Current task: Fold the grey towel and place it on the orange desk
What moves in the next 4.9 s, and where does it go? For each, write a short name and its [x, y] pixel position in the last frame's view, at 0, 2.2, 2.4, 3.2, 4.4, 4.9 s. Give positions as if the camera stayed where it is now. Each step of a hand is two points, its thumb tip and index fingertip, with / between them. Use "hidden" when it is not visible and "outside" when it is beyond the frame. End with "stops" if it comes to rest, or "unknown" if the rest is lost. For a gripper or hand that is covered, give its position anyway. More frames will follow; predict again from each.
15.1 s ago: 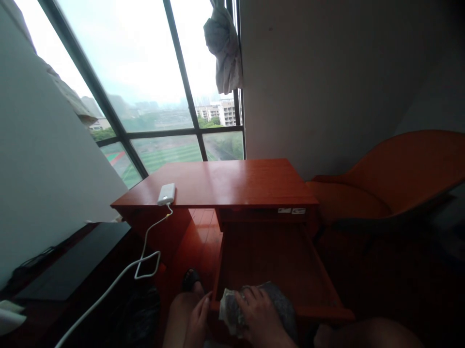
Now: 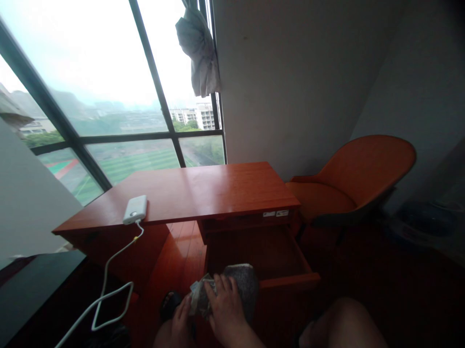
grey patterned towel: [229, 290] [226, 292] [230, 292] [307, 299] [281, 314] hidden
right hand: [204, 315]/[205, 282] [201, 315]/[205, 282] [219, 314]/[213, 285] [305, 313]/[295, 288] [274, 296]/[266, 283] unknown

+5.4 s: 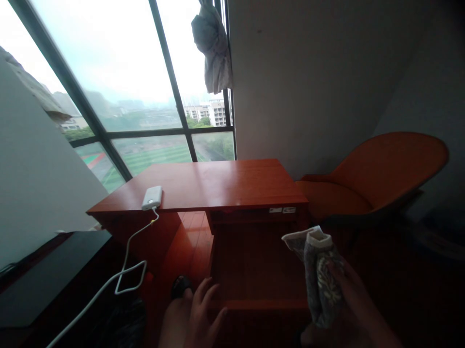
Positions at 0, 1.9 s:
wooden desk drawer: [259, 271] [256, 249]
left hand: [222, 307]/[219, 287] [209, 272]/[207, 266]

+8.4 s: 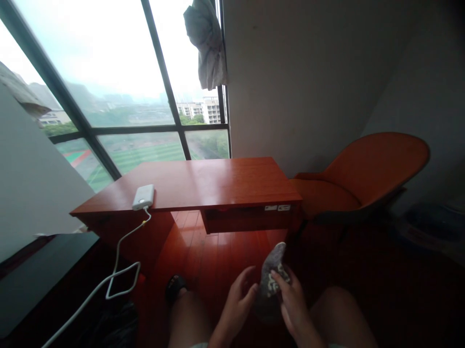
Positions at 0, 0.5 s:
grey patterned towel: [272, 282] [253, 269]
left hand: [256, 289]/[255, 270] [252, 267]/[253, 263]
right hand: [272, 271]/[276, 263] [269, 278]/[264, 266]

